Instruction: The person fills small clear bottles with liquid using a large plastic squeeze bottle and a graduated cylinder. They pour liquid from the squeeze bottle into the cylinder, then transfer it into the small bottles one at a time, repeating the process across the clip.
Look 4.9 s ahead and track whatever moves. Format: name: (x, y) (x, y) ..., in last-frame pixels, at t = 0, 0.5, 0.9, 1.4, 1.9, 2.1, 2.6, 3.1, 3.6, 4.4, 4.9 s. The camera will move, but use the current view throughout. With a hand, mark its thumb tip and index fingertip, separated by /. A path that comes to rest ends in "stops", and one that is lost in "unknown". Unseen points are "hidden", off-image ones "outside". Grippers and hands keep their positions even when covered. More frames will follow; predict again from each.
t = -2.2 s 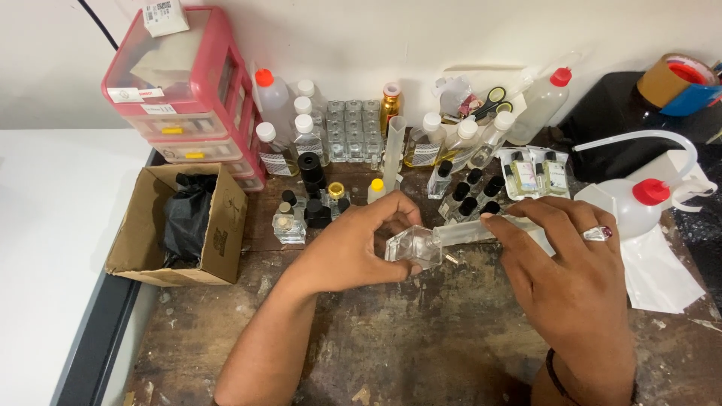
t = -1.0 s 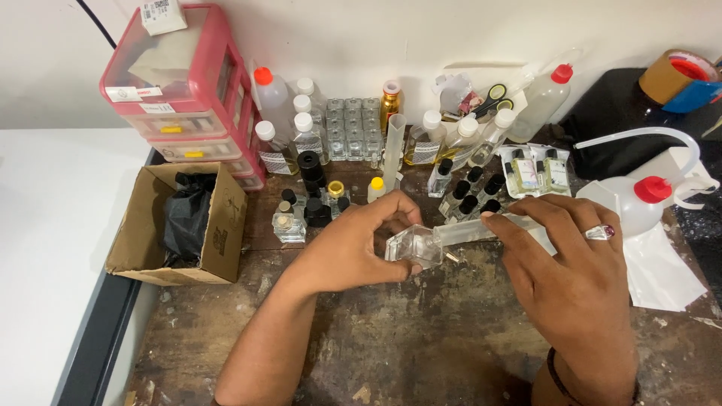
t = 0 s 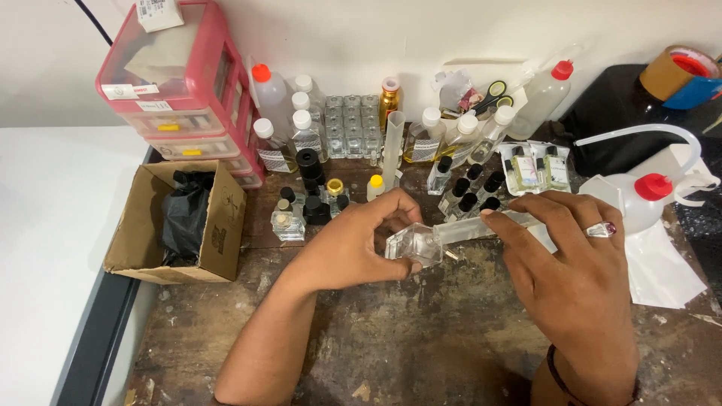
small clear square glass bottle: (414, 245) (414, 246) (419, 250) (430, 256) (412, 250) (405, 246) (402, 228) (406, 221) (406, 216) (413, 208) (413, 230)
clear plastic graduated cylinder: (504, 222) (506, 220) (512, 219) (523, 219) (498, 237) (485, 248) (493, 229) (504, 226) (509, 225) (490, 274) (589, 230)
left hand: (414, 275)/(417, 230) (414, 274)/(419, 229) (421, 277)/(422, 233) (420, 280)/(430, 234) (394, 256)/(426, 219) (386, 247)/(423, 211) (381, 232)/(412, 193) (396, 234)/(400, 187) (404, 234)/(397, 185) (421, 233)/(395, 187) (416, 245)/(405, 213)
right hand: (517, 229)/(489, 218) (518, 223)/(488, 221) (520, 220)/(489, 219) (540, 214)/(491, 220) (501, 249)/(499, 215) (493, 261)/(490, 228) (500, 240)/(493, 197) (498, 236)/(504, 196) (489, 238)/(517, 204) (479, 296)/(481, 261) (557, 241)/(599, 214)

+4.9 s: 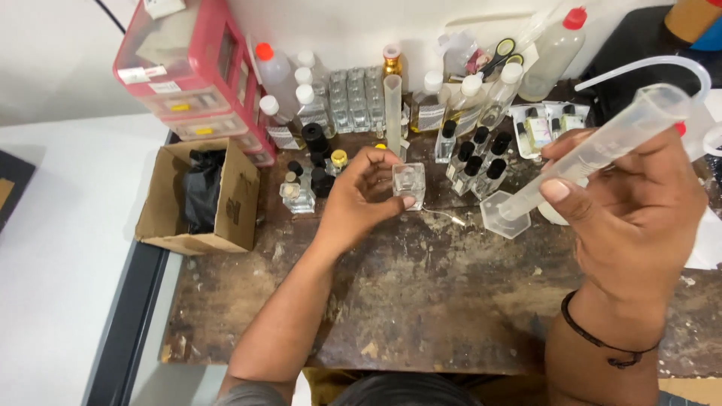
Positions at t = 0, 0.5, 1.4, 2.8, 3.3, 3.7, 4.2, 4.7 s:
small clear square glass bottle: (408, 186) (399, 210) (392, 212) stops
clear plastic graduated cylinder: (575, 165) (546, 177) (445, 240) (399, 211) stops
large plastic squeeze bottle with red cap and curved spout: (624, 164) (624, 164) (624, 164) (531, 216) (505, 229) (509, 232) stops
left hand: (412, 200)/(399, 169) (401, 222)/(392, 198) (431, 255)/(427, 235) (395, 230)/(391, 202) (399, 231)/(394, 207) stops
right hand: (543, 179)/(585, 146) (516, 200)/(554, 165) (440, 245)/(454, 214) (497, 217)/(607, 176) (472, 232)/(575, 189) (476, 233)/(575, 193) stops

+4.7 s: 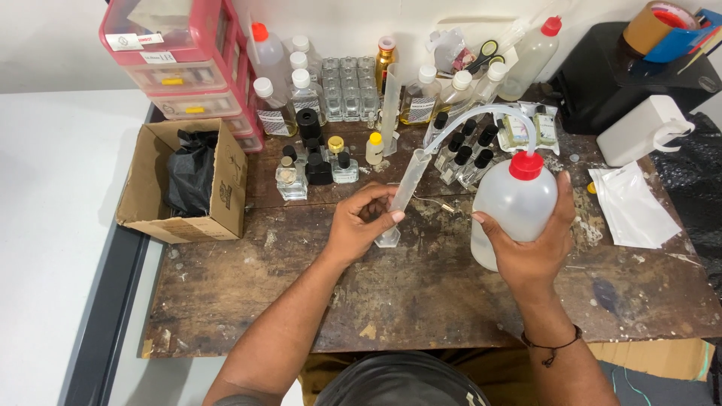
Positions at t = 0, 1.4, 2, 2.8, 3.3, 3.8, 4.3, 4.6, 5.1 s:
clear plastic graduated cylinder: (405, 197) (406, 199) (407, 199) (385, 181) (413, 204) (440, 218) (466, 200) (464, 201) (458, 205)
large plastic squeeze bottle with red cap and curved spout: (512, 213) (512, 215) (507, 215) (578, 171) stops
left hand: (401, 214)/(396, 192) (402, 216)/(399, 193) (402, 219)/(401, 196) (381, 196)/(391, 173) (402, 215)/(413, 191) (426, 229)/(430, 206) (391, 197)/(386, 183) (398, 226)/(391, 179) (395, 205)/(385, 177)
right hand: (476, 215)/(570, 176) (478, 215)/(569, 178) (477, 216)/(573, 182) (557, 162)/(651, 153) (495, 217)/(533, 191) (436, 229)/(441, 215) (456, 206)/(470, 192) stops

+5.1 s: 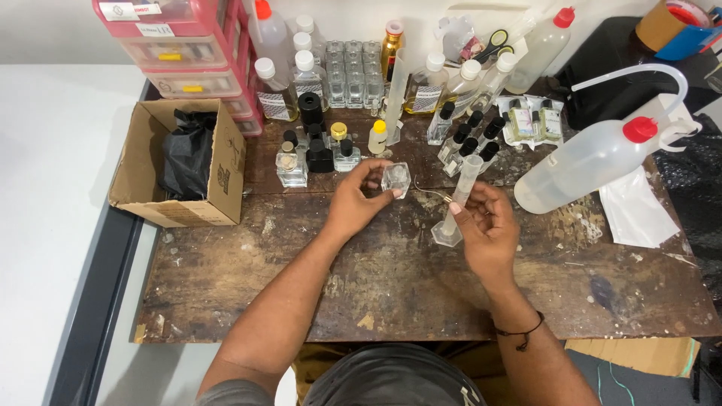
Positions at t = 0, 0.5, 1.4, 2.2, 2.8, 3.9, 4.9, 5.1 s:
left hand: (396, 196)/(386, 167) (402, 201)/(390, 165) (403, 203)/(394, 169) (403, 204)/(394, 170) (402, 204)/(393, 170) (403, 207)/(397, 175) stops
right hand: (456, 204)/(475, 183) (444, 203)/(453, 178) (453, 200)/(450, 181) (455, 201)/(451, 182) (461, 199)/(452, 181) (471, 201)/(461, 184) (477, 200)/(465, 185) (478, 200)/(466, 186)

